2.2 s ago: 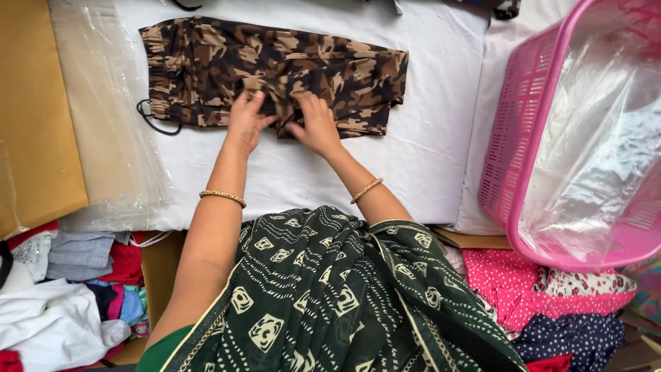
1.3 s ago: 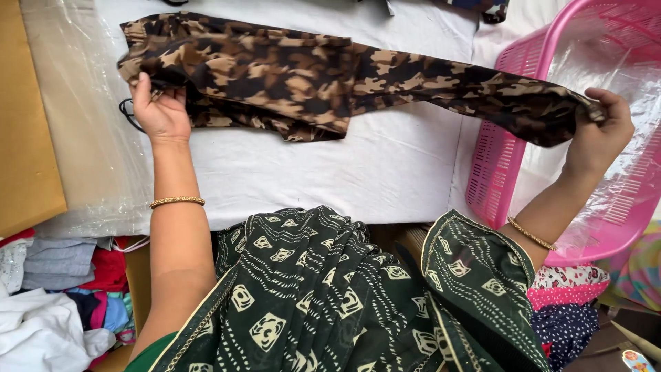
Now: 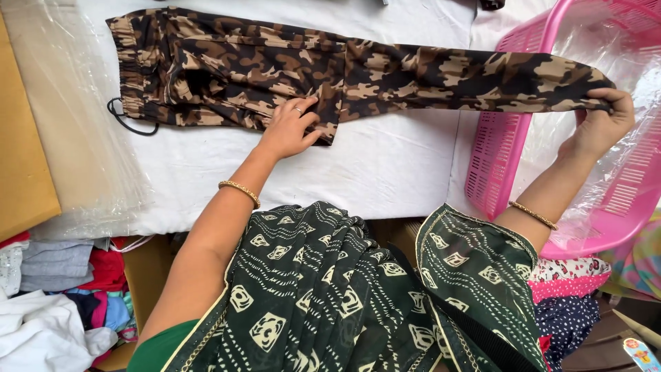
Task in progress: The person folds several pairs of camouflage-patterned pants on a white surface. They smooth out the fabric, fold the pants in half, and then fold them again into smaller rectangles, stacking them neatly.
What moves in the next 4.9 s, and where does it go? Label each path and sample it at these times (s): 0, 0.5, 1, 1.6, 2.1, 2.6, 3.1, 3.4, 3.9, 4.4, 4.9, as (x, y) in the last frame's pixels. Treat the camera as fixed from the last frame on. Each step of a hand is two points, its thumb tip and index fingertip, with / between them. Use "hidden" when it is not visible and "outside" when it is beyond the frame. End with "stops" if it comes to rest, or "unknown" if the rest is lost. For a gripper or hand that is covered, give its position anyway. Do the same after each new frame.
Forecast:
brown camouflage pants: (315, 77) (315, 80) (308, 86) (272, 79) (266, 79) (271, 76) (273, 77) (300, 90) (342, 93) (330, 101) (337, 103)
left hand: (318, 133)/(314, 122) (177, 76)/(163, 62) (238, 69)/(222, 53) (333, 137)/(324, 116) (345, 126)/(358, 112) (364, 130)/(370, 125) (380, 131)/(382, 126) (279, 75)/(285, 56) (165, 48)/(154, 34) (42, 91)/(38, 80) (126, 27)/(109, 26)
right hand: (589, 101)/(594, 95) (605, 97)/(620, 94) (559, 94)/(591, 86) (343, 127)/(347, 110) (370, 118)/(373, 109) (387, 127)/(390, 123) (382, 134)/(390, 119) (466, 133)/(474, 128) (611, 133)/(625, 135) (630, 148)/(628, 146) (604, 108)/(613, 112)

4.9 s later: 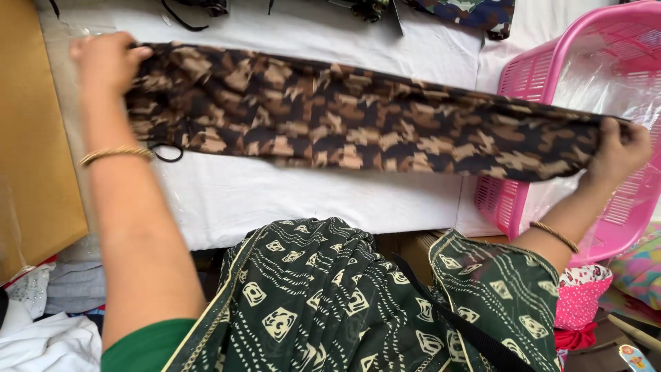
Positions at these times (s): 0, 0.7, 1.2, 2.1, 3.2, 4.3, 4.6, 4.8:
brown camouflage pants: (346, 119) (271, 95) (264, 98) (262, 98) (276, 101) (282, 84) (282, 84) (279, 78)
left hand: (149, 50)/(133, 49) (278, 91)/(297, 88) (272, 111)/(264, 77) (260, 108)/(240, 79) (255, 96)/(239, 55) (262, 64)/(249, 29) (243, 51)/(225, 18) (189, 58)/(199, 54)
right hand: (605, 121)/(615, 125) (389, 89)/(384, 78) (349, 108)/(351, 90) (381, 105)/(388, 105) (337, 117)/(332, 110) (315, 62)/(333, 36) (326, 70)/(347, 37) (341, 92)/(352, 80)

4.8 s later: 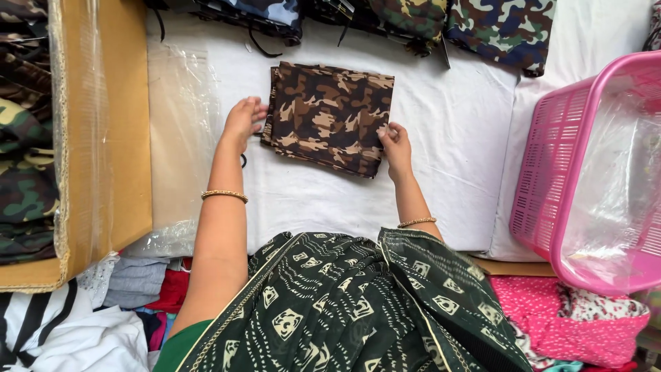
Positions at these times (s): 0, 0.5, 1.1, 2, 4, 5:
brown camouflage pants: (328, 118) (361, 134) outside outside (502, 29) (502, 29)
left hand: (254, 97)/(260, 94) (321, 128)/(311, 109) outside outside unknown
right hand: (381, 132)/(391, 122) (396, 149)/(408, 125) (595, 11)/outside (523, 9)/outside (360, 169)/(360, 161) (388, 158)/(391, 148)

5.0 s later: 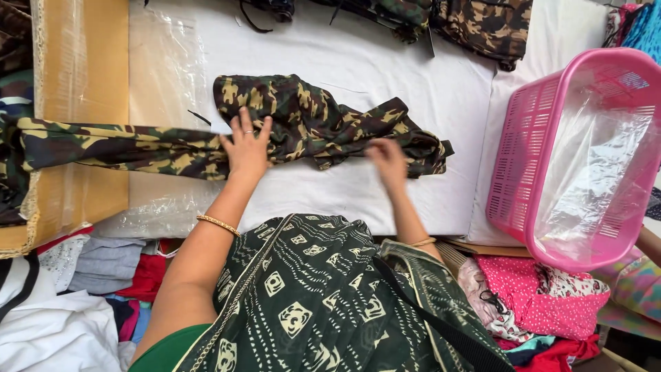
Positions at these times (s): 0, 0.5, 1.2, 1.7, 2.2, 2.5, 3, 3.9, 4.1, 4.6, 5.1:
green camouflage pants: (294, 129) (331, 123) (397, 104) (389, 136) (365, 120) (367, 119) (377, 122) (346, 107) (361, 96) (328, 96) (311, 105)
left hand: (272, 161)/(274, 120) (321, 133)/(325, 100) (341, 130)/(347, 109) (305, 145)/(314, 137) (298, 99)/(301, 90) (300, 99)/(304, 86) (321, 138)/(317, 97) (267, 109)/(275, 74) (274, 97)/(279, 60) (230, 98)/(225, 62) (195, 123)/(202, 89)
right hand: (370, 152)/(373, 143) (436, 108)/(428, 99) (408, 127)/(422, 99) (457, 145)/(465, 134) (431, 98)/(439, 84) (435, 89)/(443, 79) (338, 153)/(335, 143) (418, 141)/(418, 131) (474, 106)/(479, 102) (454, 99)/(463, 77) (506, 143)/(512, 140)

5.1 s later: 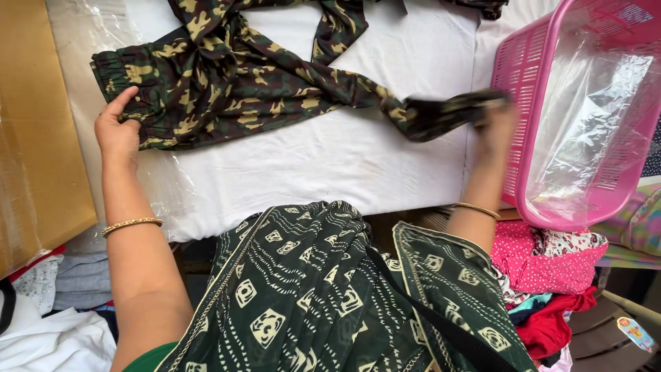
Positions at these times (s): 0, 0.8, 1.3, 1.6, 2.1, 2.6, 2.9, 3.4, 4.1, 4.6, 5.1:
green camouflage pants: (263, 88) (275, 89) (270, 93) (274, 93) (269, 93) (276, 90) (271, 91) (265, 92) (253, 99) (242, 94) (272, 104)
left hand: (139, 125)/(137, 87) (126, 116)/(128, 81) (122, 113)/(125, 80) (121, 118)/(126, 83) (114, 124)/(118, 85) (108, 123)/(113, 84) (114, 120)/(113, 83) (90, 123)/(86, 82) (107, 112)/(94, 93) (122, 111)/(97, 87) (123, 107)/(106, 83)
right hand: (489, 102)/(496, 98) (605, 99)/(598, 86) (502, 96)/(507, 88) (470, 105)/(494, 99) (498, 103)/(491, 103) (525, 82)/(513, 72) (476, 102)/(487, 93) (453, 109)/(456, 96) (422, 86)/(423, 78) (369, 34)/(377, 18) (485, 107)/(486, 96)

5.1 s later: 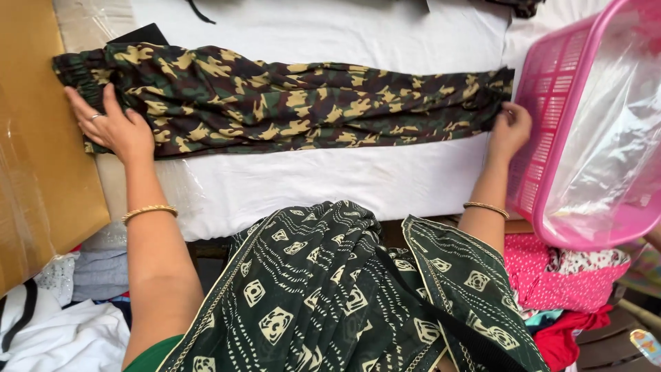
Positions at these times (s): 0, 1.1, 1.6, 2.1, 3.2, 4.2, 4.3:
green camouflage pants: (279, 105) (274, 102) (291, 98) (285, 98) (350, 101) (353, 100) (350, 96)
left hand: (129, 109)/(112, 85) (273, 96)/(275, 92) (282, 92)/(286, 64) (286, 79)/(287, 42) (286, 112)/(281, 83) (205, 106)/(197, 87) (209, 107)/(202, 93)
right hand: (500, 114)/(502, 104) (458, 91)/(480, 83) (516, 110)/(531, 98) (509, 115)/(517, 106) (567, 111)/(582, 111) (509, 113)/(525, 104) (495, 123)/(517, 113)

